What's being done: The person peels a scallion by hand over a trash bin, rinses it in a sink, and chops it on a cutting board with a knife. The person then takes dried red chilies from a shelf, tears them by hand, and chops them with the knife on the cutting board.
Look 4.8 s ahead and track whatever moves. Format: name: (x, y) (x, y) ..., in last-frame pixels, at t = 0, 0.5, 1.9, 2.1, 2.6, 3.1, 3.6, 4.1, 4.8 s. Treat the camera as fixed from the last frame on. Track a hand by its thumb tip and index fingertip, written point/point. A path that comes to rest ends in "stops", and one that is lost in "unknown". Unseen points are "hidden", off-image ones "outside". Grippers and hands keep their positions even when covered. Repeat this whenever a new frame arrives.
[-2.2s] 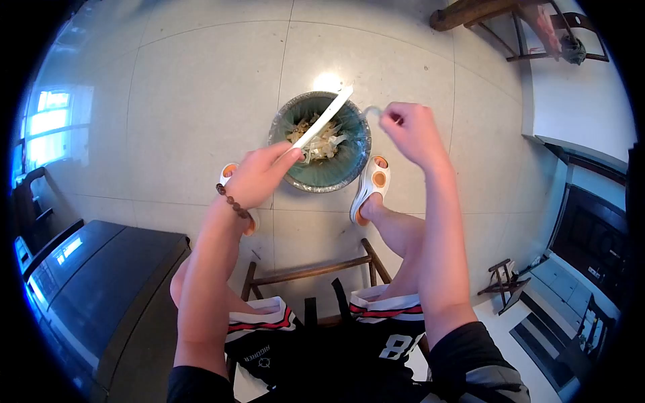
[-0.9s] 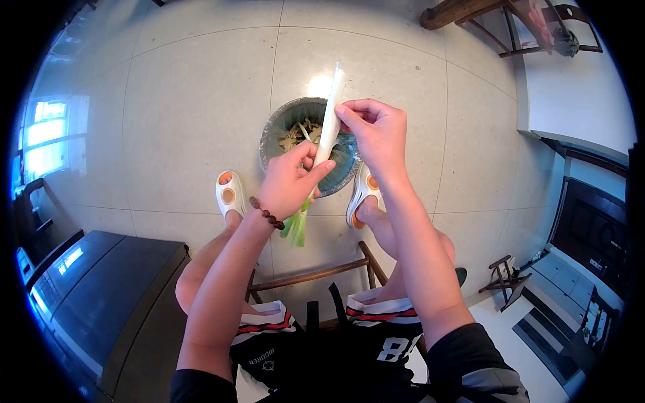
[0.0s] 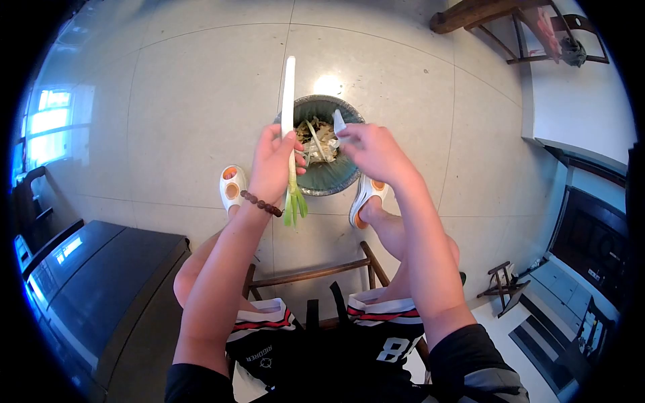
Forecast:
long white and green scallion: (289, 142) (329, 149) (316, 102) (351, 107) hidden hidden hidden hidden (626, 195)
thin strip of scallion peel: (340, 123) (326, 119) (326, 119) hidden hidden hidden hidden hidden hidden
left hand: (292, 132)/(292, 131) (332, 162)/(328, 154) (315, 107)/(322, 114) (347, 122)/(361, 130) unknown
right hand: (346, 140)/(346, 131) (336, 114)/(339, 115) (338, 161)/(341, 153) (389, 141)/(377, 129) unknown

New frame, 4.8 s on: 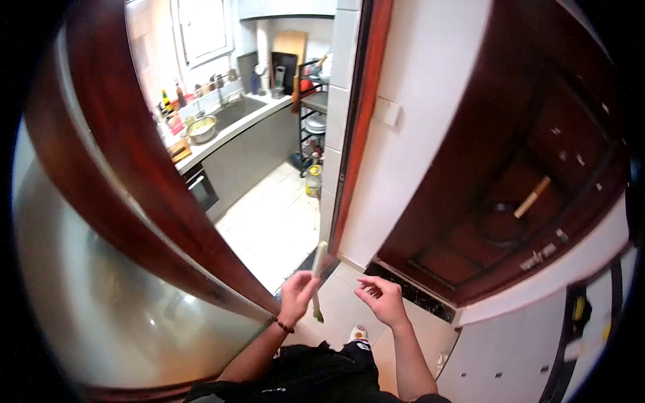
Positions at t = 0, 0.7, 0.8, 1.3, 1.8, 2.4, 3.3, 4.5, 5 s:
long white and green scallion: (315, 282) (276, 139) (264, 130) (224, 113) (217, 114) (221, 110) (225, 111) stops
left hand: (317, 280)/(316, 277) (278, 143)/(275, 142) (267, 133)/(265, 132) (226, 112)/(225, 114) (216, 108)/(216, 109) (217, 108)/(217, 109) (220, 108)/(221, 109) stops
right hand: (358, 291)/(360, 281) (273, 126)/(272, 127) (263, 118)/(262, 119) (236, 101)/(234, 102) (234, 102)/(237, 101) (228, 100)/(227, 95) (214, 110)/(215, 114) (225, 104)/(226, 109) (225, 97)/(226, 103)

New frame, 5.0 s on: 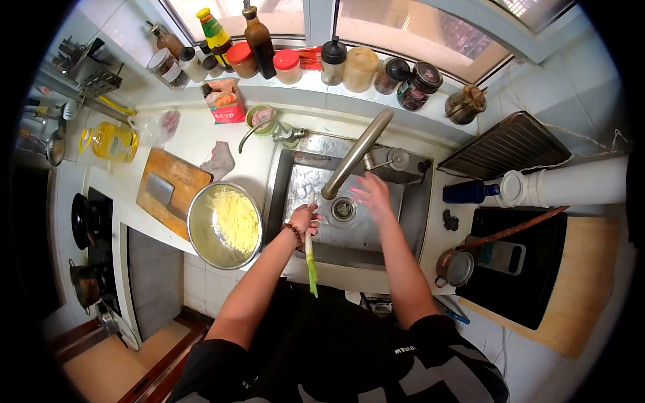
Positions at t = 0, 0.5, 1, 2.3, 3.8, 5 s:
long white and green scallion: (308, 242) (299, 248) (296, 253) (301, 252) (179, 246) (136, 202)
left hand: (313, 207)/(317, 208) (298, 210)/(303, 211) (292, 217)/(297, 217) (335, 230)/(330, 237) (183, 245)/(187, 240) (145, 206)/(147, 200)
right hand: (366, 174)/(365, 173) (370, 181)/(380, 167) (311, 214)/(300, 199) (330, 200)/(333, 206) (282, 231)/(287, 218) (157, 210)/(168, 195)

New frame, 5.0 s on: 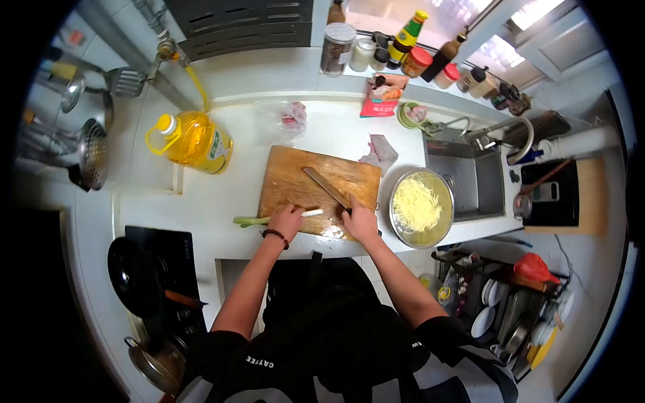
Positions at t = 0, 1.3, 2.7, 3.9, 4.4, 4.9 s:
long white and green scallion: (279, 218) (286, 206) stops
steel cleaver with black handle: (324, 185) (325, 207) (325, 205) (323, 190) (322, 186) (324, 184)
left hand: (301, 218)/(302, 211) (322, 206)/(323, 201) (319, 205)/(321, 201) stops
right hand: (345, 214)/(353, 194) (325, 238)/(329, 228) (326, 232)/(329, 220) (324, 217)/(325, 210) (322, 214)/(324, 207) (323, 212)/(323, 206)

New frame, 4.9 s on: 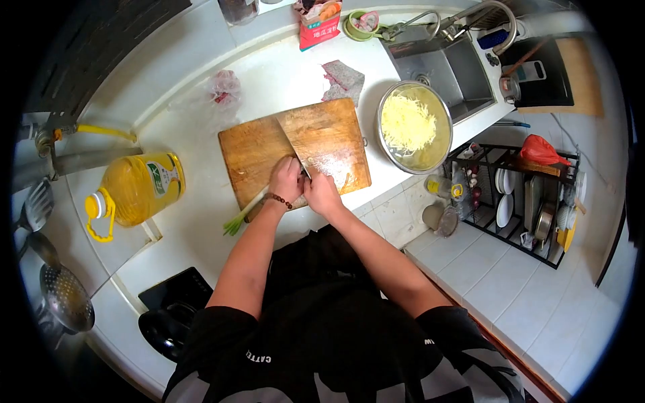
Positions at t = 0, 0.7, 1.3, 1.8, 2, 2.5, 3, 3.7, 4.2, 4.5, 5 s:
steel cleaver with black handle: (295, 147) (304, 169) (295, 146) (294, 150) (301, 167) (299, 167) (295, 160) (296, 166) (295, 166) (287, 151) (297, 153)
left hand: (298, 173)/(297, 170) (297, 172)/(296, 170) (297, 173)/(296, 171) (296, 172)/(293, 171) (294, 171)/(294, 170) (293, 171)/(294, 169) (293, 174)/(292, 172) (292, 172)/(291, 171) (290, 172)/(291, 171) (291, 173)/(289, 171) (284, 183)/(281, 178)
right hand: (309, 181)/(307, 174) (319, 203)/(316, 193) (307, 178)/(303, 175) (305, 182)/(303, 174) (316, 203)/(311, 192) (311, 197)/(309, 189) (304, 190)/(304, 180) (310, 198)/(307, 193) (312, 201)/(307, 192) (301, 181)/(297, 176) (314, 186)/(310, 177)

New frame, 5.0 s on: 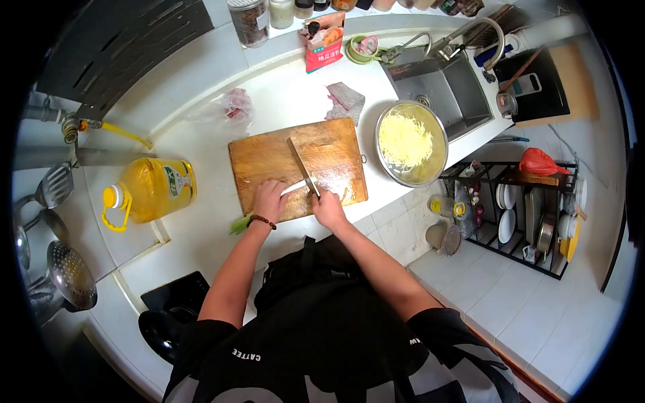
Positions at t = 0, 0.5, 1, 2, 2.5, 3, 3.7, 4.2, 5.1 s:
steel cleaver with black handle: (301, 166) (300, 149) (339, 167) (321, 146) stops
short white scallion piece: hidden hidden hidden (335, 188) (318, 173) (305, 176) (302, 179) (300, 179) (307, 184)
left hand: (289, 193)/(286, 189) (277, 193)/(274, 191) (314, 186)/(314, 173) (324, 187)/(326, 183) (311, 178)/(309, 174) (298, 179)/(298, 173) (301, 181)/(300, 173) (303, 185)/(297, 174) (302, 189)/(301, 181)
right hand: (316, 197)/(313, 189) (308, 179)/(312, 181) (351, 196)/(353, 187) (333, 197)/(332, 173) (326, 175)/(318, 169) (310, 173)/(306, 172) (312, 179)/(307, 175) (311, 174)/(309, 175) (334, 169)/(332, 171)

